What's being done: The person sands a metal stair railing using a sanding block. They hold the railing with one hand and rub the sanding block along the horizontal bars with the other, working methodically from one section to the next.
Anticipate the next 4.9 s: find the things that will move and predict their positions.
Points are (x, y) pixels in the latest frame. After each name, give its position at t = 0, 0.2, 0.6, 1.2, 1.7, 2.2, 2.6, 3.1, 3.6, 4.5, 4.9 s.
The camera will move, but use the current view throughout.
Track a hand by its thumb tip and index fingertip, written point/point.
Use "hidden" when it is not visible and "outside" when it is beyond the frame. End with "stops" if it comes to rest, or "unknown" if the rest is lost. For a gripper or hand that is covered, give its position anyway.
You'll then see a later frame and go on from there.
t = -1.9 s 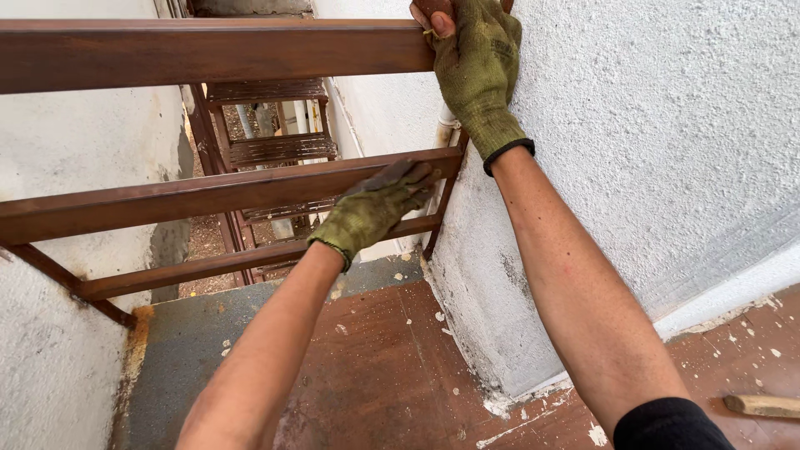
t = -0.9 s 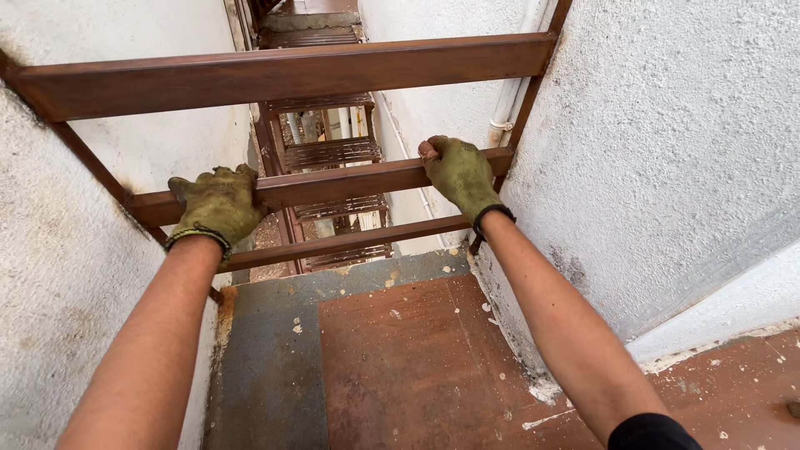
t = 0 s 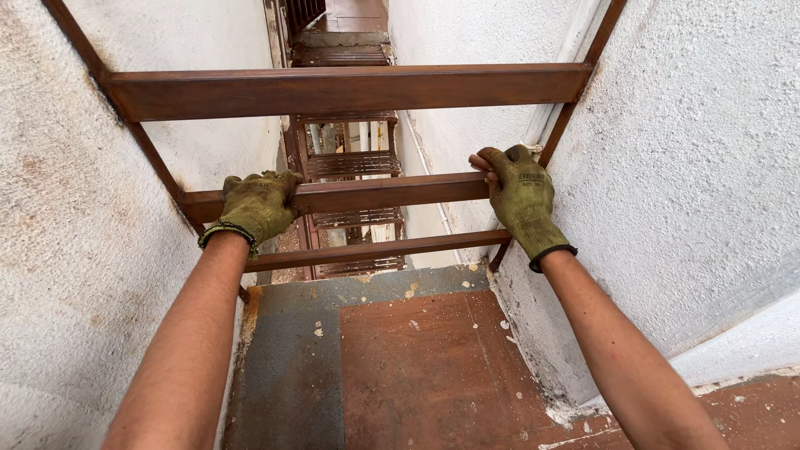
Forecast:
small reddish-brown sanding block: (481, 162) (464, 171) (412, 183) (395, 172) (535, 55) (429, 67) (499, 59) (513, 53) (395, 70) (507, 55) (389, 55)
left hand: (304, 212)/(296, 196) (304, 212)/(298, 191) (305, 213)/(299, 190) (302, 210)/(294, 187) (292, 208)/(291, 182) (293, 211)/(289, 178) (290, 211)/(287, 172) (290, 206)/(286, 172) (301, 210)/(285, 184) (299, 207)/(282, 181) (297, 210)/(275, 169)
right hand: (494, 164)/(482, 149) (479, 172)/(468, 162) (422, 187)/(411, 173) (402, 178)/(400, 162) (542, 54)/(537, 43) (432, 61)/(436, 59) (501, 48)/(502, 57) (509, 52)/(516, 53) (402, 61)/(404, 60) (505, 66)/(517, 57) (385, 54)/(392, 49)

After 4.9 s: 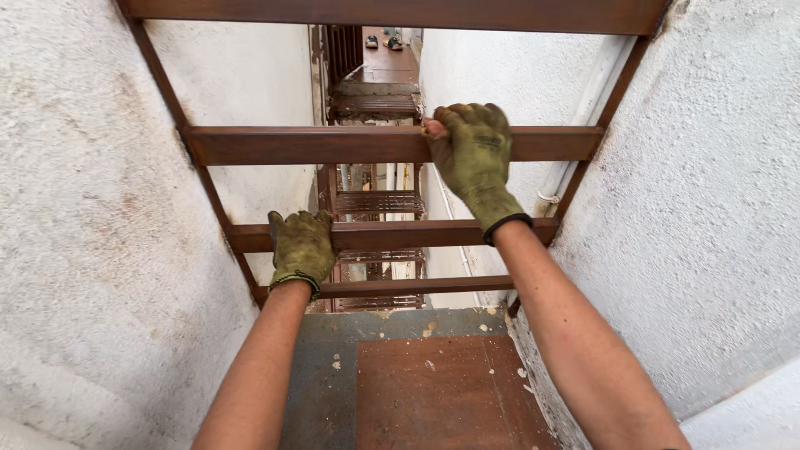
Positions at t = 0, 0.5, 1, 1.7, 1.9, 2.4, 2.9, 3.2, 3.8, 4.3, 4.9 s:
small reddish-brown sanding block: (430, 124) (547, 127) (335, 140) (303, 133) (242, 131) (443, 135) (226, 141) (372, 135) (208, 127) (459, 131) (337, 133)
left hand: (335, 252)/(319, 213) (331, 246)/(324, 214) (345, 259)/(324, 234) (329, 256)/(322, 225) (337, 247)/(321, 230) (357, 251)/(331, 230) (341, 241)/(325, 216) (341, 247)/(328, 218) (340, 249)/(329, 224) (360, 252)/(331, 224) (349, 250)/(330, 232)
right hand: (427, 124)/(433, 119) (547, 120)/(550, 129) (342, 158)/(346, 129) (306, 149)/(310, 121) (252, 152)/(248, 120) (436, 143)/(451, 127) (237, 167)/(231, 127) (369, 148)/(375, 123) (219, 164)/(215, 112) (455, 149)/(468, 122) (325, 163)/(343, 121)

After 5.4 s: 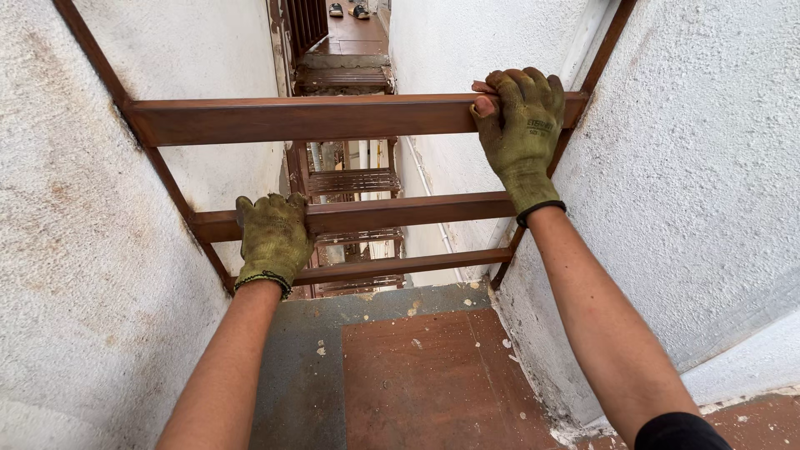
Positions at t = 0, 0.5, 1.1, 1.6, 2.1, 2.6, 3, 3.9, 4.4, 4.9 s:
small reddish-brown sanding block: (484, 87) (304, 98) (493, 88) (328, 101) (489, 91) (148, 107) (418, 87) (307, 98) (440, 95) (301, 102)
left hand: (319, 232)/(292, 204) (316, 230)/(293, 205) (314, 236)/(290, 204) (315, 233)/(295, 205) (317, 231)/(295, 199) (320, 210)/(296, 188) (318, 230)/(300, 195) (311, 232)/(296, 203) (314, 231)/(300, 204) (320, 231)/(297, 206)
right hand: (479, 94)/(491, 82) (303, 124)/(312, 84) (481, 94)/(496, 87) (334, 126)/(337, 91) (486, 90)/(492, 95) (156, 138)/(157, 95) (423, 95)/(426, 87) (320, 123)/(306, 94) (437, 103)/(442, 86) (299, 125)/(304, 90)

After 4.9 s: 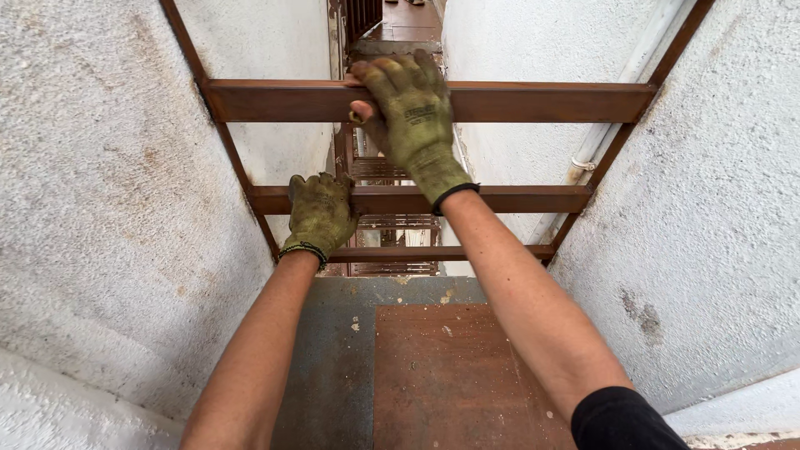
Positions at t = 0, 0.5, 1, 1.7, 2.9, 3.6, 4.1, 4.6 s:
small reddish-brown sanding block: (354, 80) (574, 77) (378, 87) (317, 81) (184, 79) (539, 75) (438, 85) (481, 73)
right hand: (350, 103)/(358, 68) (573, 67)/(584, 72) (378, 114)/(382, 76) (314, 92)/(318, 69) (170, 120)/(186, 62) (531, 76)/(539, 75) (434, 106)/(442, 70) (468, 78)/(483, 69)

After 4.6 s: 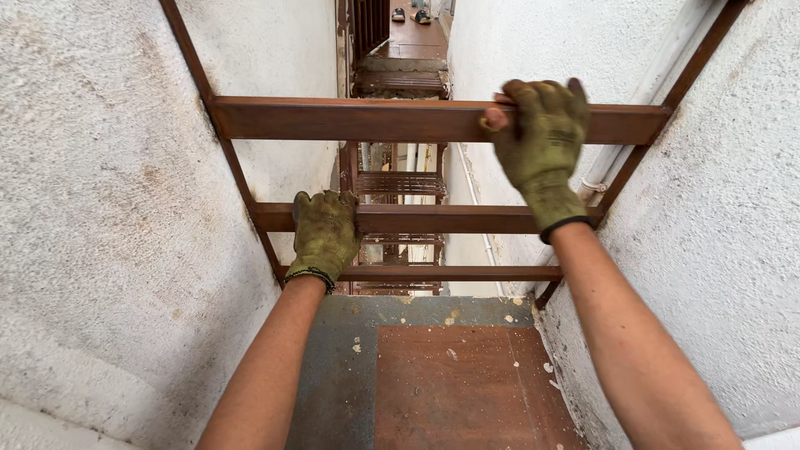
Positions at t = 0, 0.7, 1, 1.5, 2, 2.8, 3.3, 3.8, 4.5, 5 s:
small reddish-brown sanding block: (504, 99) (590, 107) (502, 102) (329, 101) (553, 101) (472, 95) (314, 96) (425, 98) (300, 98) (599, 108)
right hand: (491, 103)/(506, 94) (588, 111)/(593, 109) (497, 115)/(502, 100) (323, 126)/(332, 88) (536, 110)/(560, 93) (464, 119)/(475, 87) (296, 128)/(313, 89) (417, 126)/(430, 92) (288, 133)/(303, 93) (591, 116)/(604, 109)

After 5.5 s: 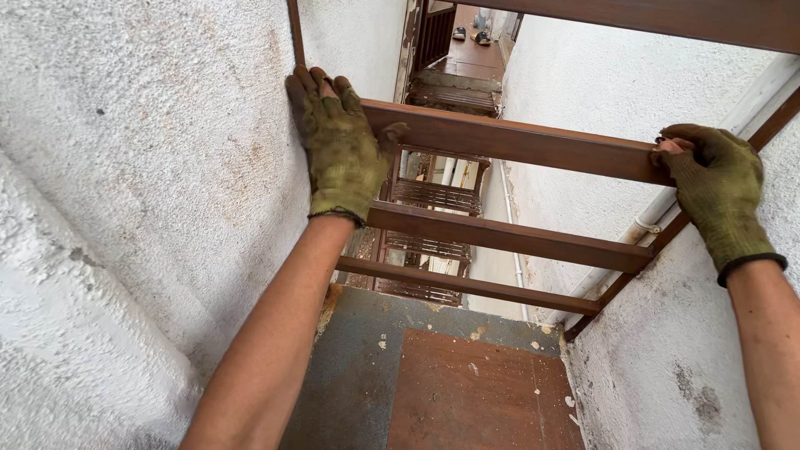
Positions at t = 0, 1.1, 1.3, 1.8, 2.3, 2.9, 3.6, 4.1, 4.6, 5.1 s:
small reddish-brown sanding block: (669, 143) (507, 409) (508, 419) (513, 425) (514, 425) (516, 424) (531, 282) (547, 120) (387, 106) (310, 114)
left hand: (407, 127)/(352, 75) (574, 131)/(530, 89) (645, 134)/(604, 97) (792, 180)/(766, 142) (756, 176)/(734, 157) (368, 102)/(362, 110) (455, 166)/(449, 107) (406, 239)/(404, 211) (378, 229)/(366, 211) (380, 233)/(372, 219)
right hand: (663, 144)/(672, 143) (523, 440)/(506, 399) (513, 424)/(510, 407) (519, 433)/(515, 415) (523, 435)/(518, 416) (524, 432)/(518, 413) (532, 395)/(526, 376) (552, 118)/(545, 110) (373, 127)/(391, 101) (315, 127)/(313, 97)

